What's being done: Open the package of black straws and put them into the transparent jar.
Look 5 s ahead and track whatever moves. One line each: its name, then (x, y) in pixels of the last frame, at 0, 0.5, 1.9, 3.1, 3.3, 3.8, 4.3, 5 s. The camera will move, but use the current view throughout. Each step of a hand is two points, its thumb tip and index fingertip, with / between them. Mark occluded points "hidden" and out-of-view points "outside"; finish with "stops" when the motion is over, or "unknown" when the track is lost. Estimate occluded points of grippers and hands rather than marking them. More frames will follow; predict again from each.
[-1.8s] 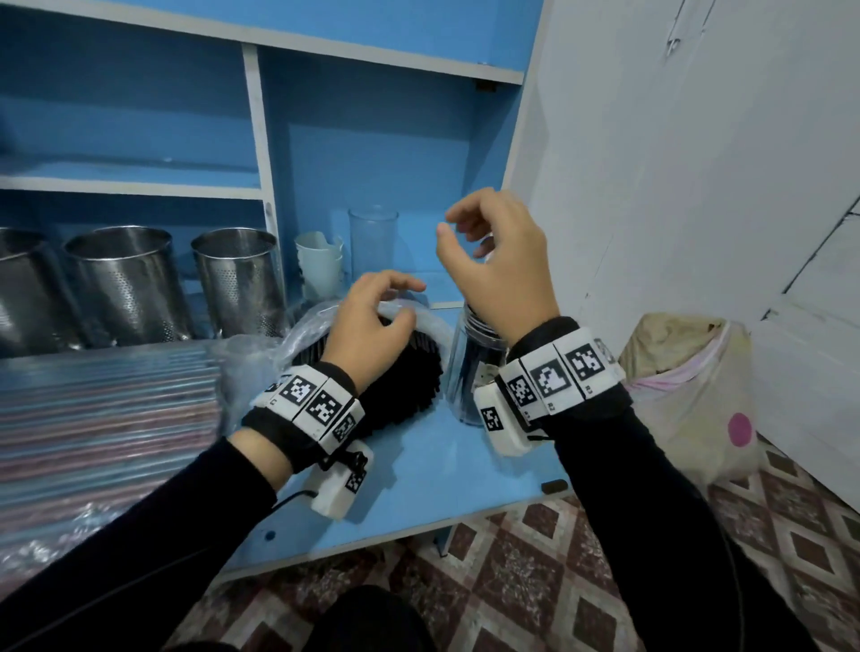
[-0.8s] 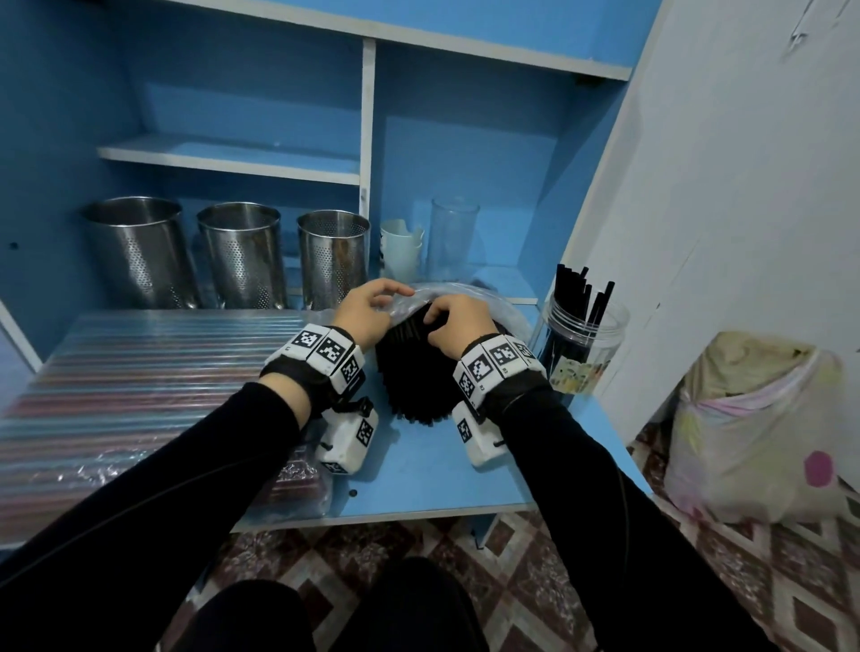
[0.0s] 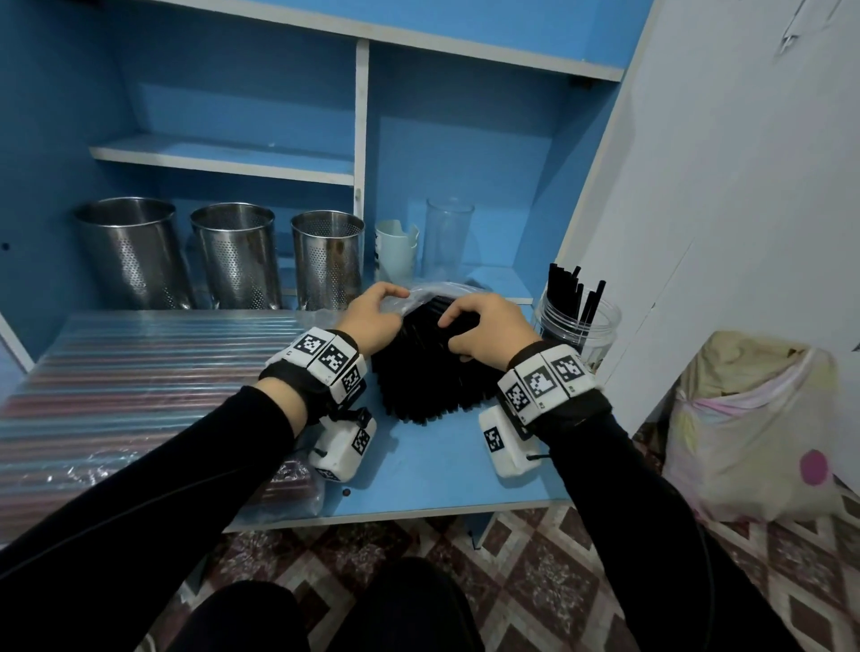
transparent plastic jar: (578, 339) (578, 339) (578, 339) (578, 339) (578, 339) (578, 339) (578, 339) (579, 364)
bundle of black straws: (450, 323) (464, 352) (517, 305) (559, 264) (522, 318) (493, 371) (540, 366) (655, 241)
left hand: (395, 314)/(408, 295) (404, 319)/(419, 294) (510, 320)/(505, 318) (593, 285)/(587, 269) (560, 340)/(555, 310) (526, 402)/(515, 391) (574, 408)/(585, 389) (616, 347)/(567, 284)
right hand: (453, 343)/(441, 328) (457, 375)/(451, 360) (500, 313)/(511, 254) (563, 181)/(557, 123) (523, 248)/(511, 230) (474, 338)/(481, 288) (499, 383)/(500, 350) (626, 222)/(660, 229)

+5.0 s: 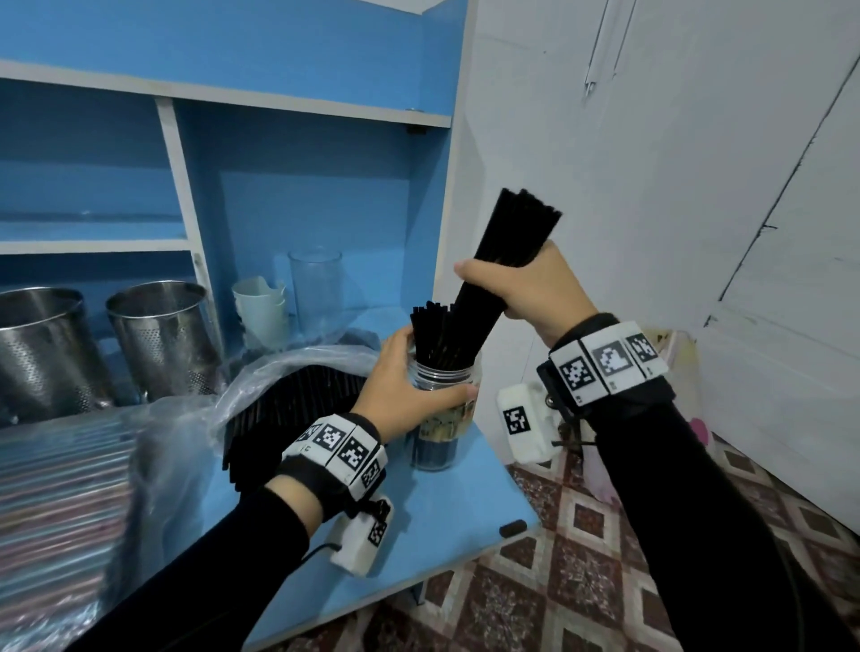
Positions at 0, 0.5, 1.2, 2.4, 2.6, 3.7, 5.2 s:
bundle of black straws: (490, 280) (437, 339) hidden hidden hidden hidden hidden
bundle of black straws: hidden hidden hidden hidden hidden (326, 402) (431, 417)
left hand: (477, 389)/(430, 327) (476, 387)/(436, 333) (445, 399)/(391, 317) (242, 392)/(248, 374) (244, 391)/(251, 374) (315, 422)/(322, 357) (460, 463)/(464, 413)
right hand: (459, 265)/(488, 271) (414, 307)/(420, 250) (393, 281)/(395, 256) (288, 415)/(274, 400) (275, 427)/(276, 400) (339, 431)/(321, 406) (374, 443)/(383, 417)

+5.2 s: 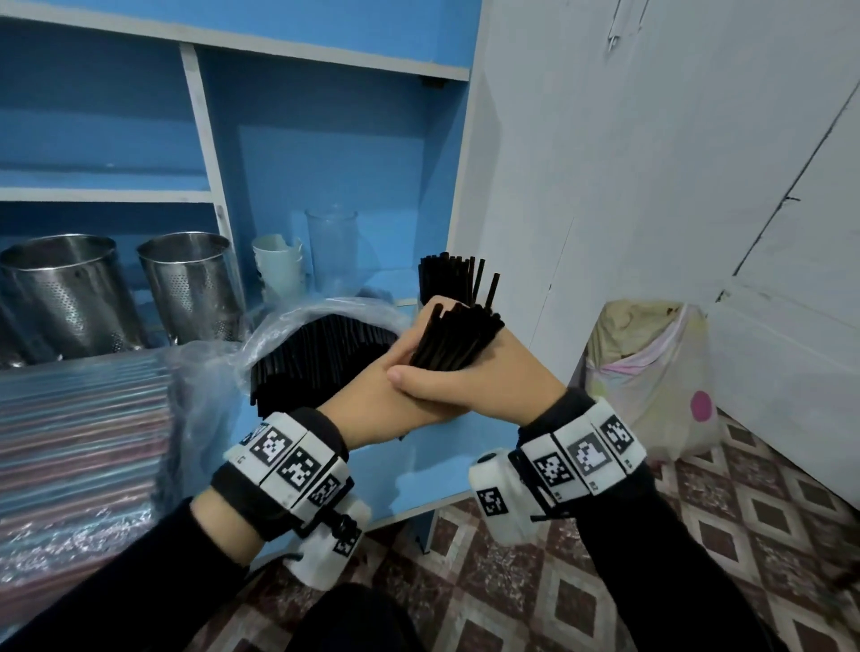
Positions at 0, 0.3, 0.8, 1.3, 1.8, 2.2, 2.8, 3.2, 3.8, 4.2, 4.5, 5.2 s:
transparent plastic jar: (445, 358) (445, 358) (451, 363) (451, 362) (430, 369) (430, 369) (430, 369) (430, 369) (430, 369) (430, 369) (430, 369) (443, 367)
bundle of black straws: (446, 352) (531, 225) (474, 255) (452, 298) hidden hidden hidden hidden hidden hidden hidden hidden
bundle of black straws: hidden hidden hidden hidden hidden hidden hidden hidden (356, 353) (389, 302) (399, 354) (432, 360)
left hand: (472, 394)/(476, 354) (487, 329)/(418, 250) (493, 329)/(462, 294) (489, 333)/(464, 292) (411, 322)/(396, 253) (281, 340)/(290, 319) (272, 332)/(279, 318) (272, 336)/(281, 319) (337, 384)/(354, 315) (394, 331)/(388, 326) (437, 374)/(435, 360) (461, 403)/(471, 346)
right hand: (394, 371)/(402, 350) (495, 200)/(503, 209) (441, 248)/(467, 250) (432, 255)/(430, 268) (432, 240)/(413, 227) (292, 353)/(286, 359) (301, 370)/(282, 354) (308, 361)/(293, 349) (359, 377)/(337, 366) (358, 316)/(364, 252) (378, 286)/(369, 257) (387, 372)/(400, 364)

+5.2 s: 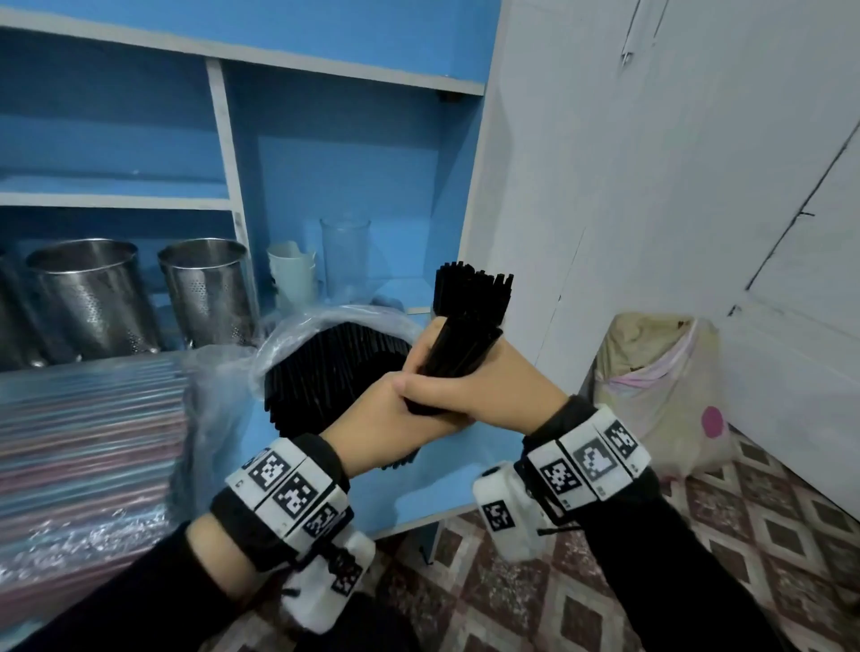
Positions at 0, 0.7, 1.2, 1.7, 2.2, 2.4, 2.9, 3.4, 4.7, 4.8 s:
transparent plastic jar: (455, 375) (463, 372) (460, 373) (461, 374) (457, 383) (456, 377) (453, 398) stops
bundle of black straws: (443, 370) (530, 220) (480, 265) (468, 289) hidden hidden hidden hidden hidden hidden
bundle of black straws: hidden hidden hidden hidden hidden hidden hidden hidden (337, 350) (355, 361)
left hand: (473, 413)/(484, 357) (500, 347)/(464, 295) (497, 343)/(468, 288) (499, 346)/(469, 292) (485, 345)/(467, 297) (473, 348)/(441, 284) (295, 340)/(304, 335) (281, 348)/(293, 334) (322, 371)/(339, 317) (348, 401)/(365, 326)
right hand: (400, 380)/(413, 373) (497, 200)/(511, 200) (448, 224)/(472, 221) (458, 228)/(466, 191) (430, 290)/(427, 259) (433, 272)/(433, 238) (311, 349)/(318, 363) (310, 374)/(291, 359) (356, 387)/(336, 372) (367, 397)/(342, 379)

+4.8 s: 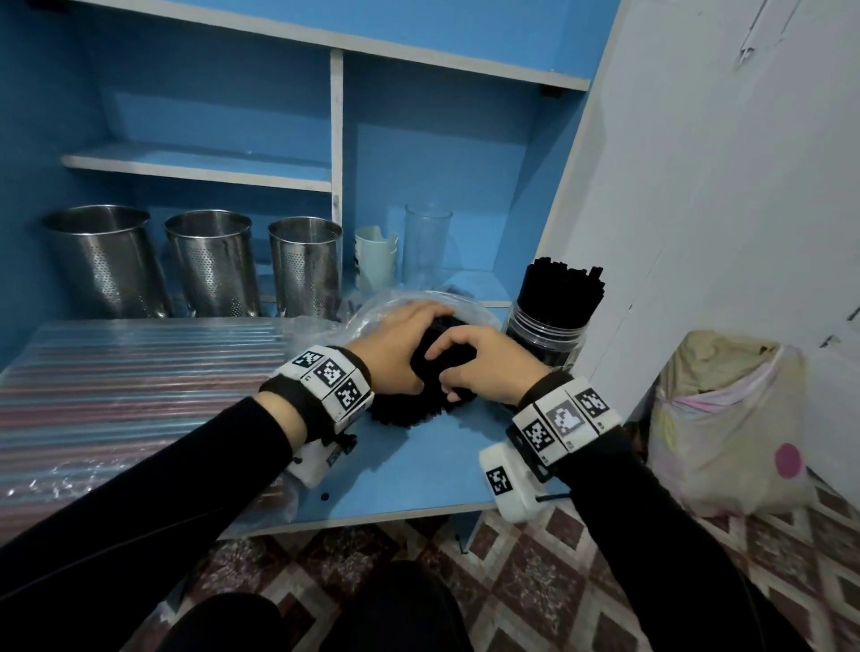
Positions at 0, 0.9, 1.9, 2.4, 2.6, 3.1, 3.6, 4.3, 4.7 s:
transparent plastic jar: (543, 344) (543, 344) (543, 344) (543, 344) (543, 344) (543, 344) (548, 370) (550, 376) (553, 376)
bundle of black straws: (438, 344) (491, 360) (486, 379) (495, 370) (495, 347) (665, 238) (637, 221) (644, 231) (606, 243)
left hand: (426, 382)/(448, 312) (521, 383)/(520, 361) (514, 422)/(505, 406) (520, 402)/(499, 413) (521, 395)/(506, 403) (592, 350)/(524, 253) (580, 354)/(560, 293) (574, 309)/(557, 289) (566, 302)/(560, 284)
right hand: (449, 379)/(428, 360) (472, 299)/(475, 282) (488, 328)/(479, 299) (482, 316)/(505, 293) (490, 352)/(520, 262) (614, 220)/(628, 231) (605, 203)/(615, 218) (615, 207)/(623, 225) (567, 236)/(578, 251)

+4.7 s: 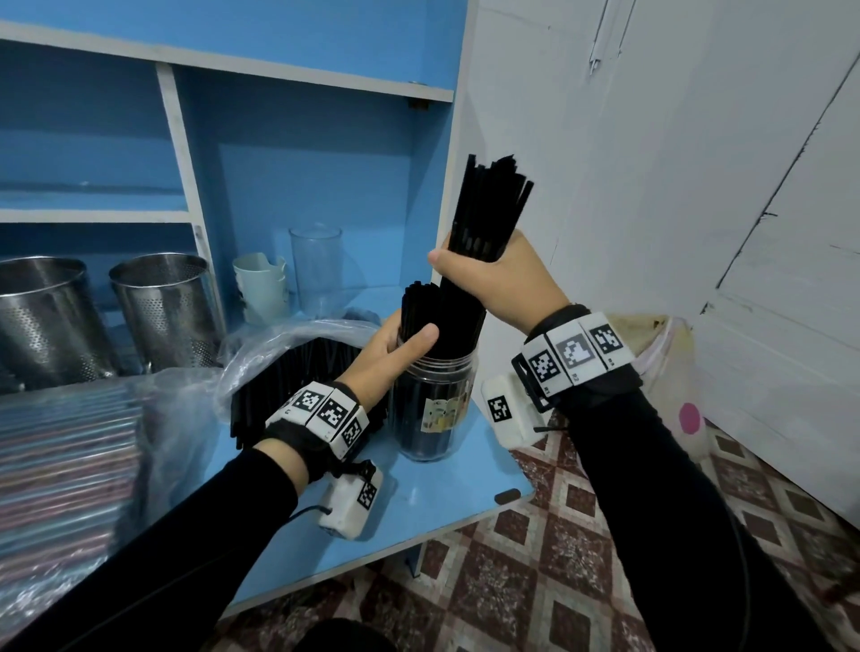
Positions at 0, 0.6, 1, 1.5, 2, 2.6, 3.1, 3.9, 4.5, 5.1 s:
transparent plastic jar: (433, 405) (431, 404) (431, 404) (428, 405) (427, 405) (426, 408) (425, 404) (423, 407) (425, 405) (406, 232)
bundle of black straws: (474, 255) (456, 264) hidden hidden hidden hidden hidden hidden hidden hidden
left hand: (443, 321)/(442, 300) (456, 371)/(439, 308) (460, 370)/(442, 308) (462, 371)/(433, 309) (460, 367)/(434, 310) (440, 376)/(423, 314) (440, 374)/(422, 313) (441, 374)/(421, 315) (423, 375)/(422, 317) (259, 243)/(227, 212)
right hand: (434, 253)/(451, 265) (465, 220)/(465, 181) (453, 299)/(444, 276) (455, 289)/(447, 256) (453, 314)/(442, 299) (450, 321)/(444, 302) (434, 267)/(428, 235) (429, 303)/(430, 274) (426, 335)/(459, 278) (390, 211)/(444, 169)

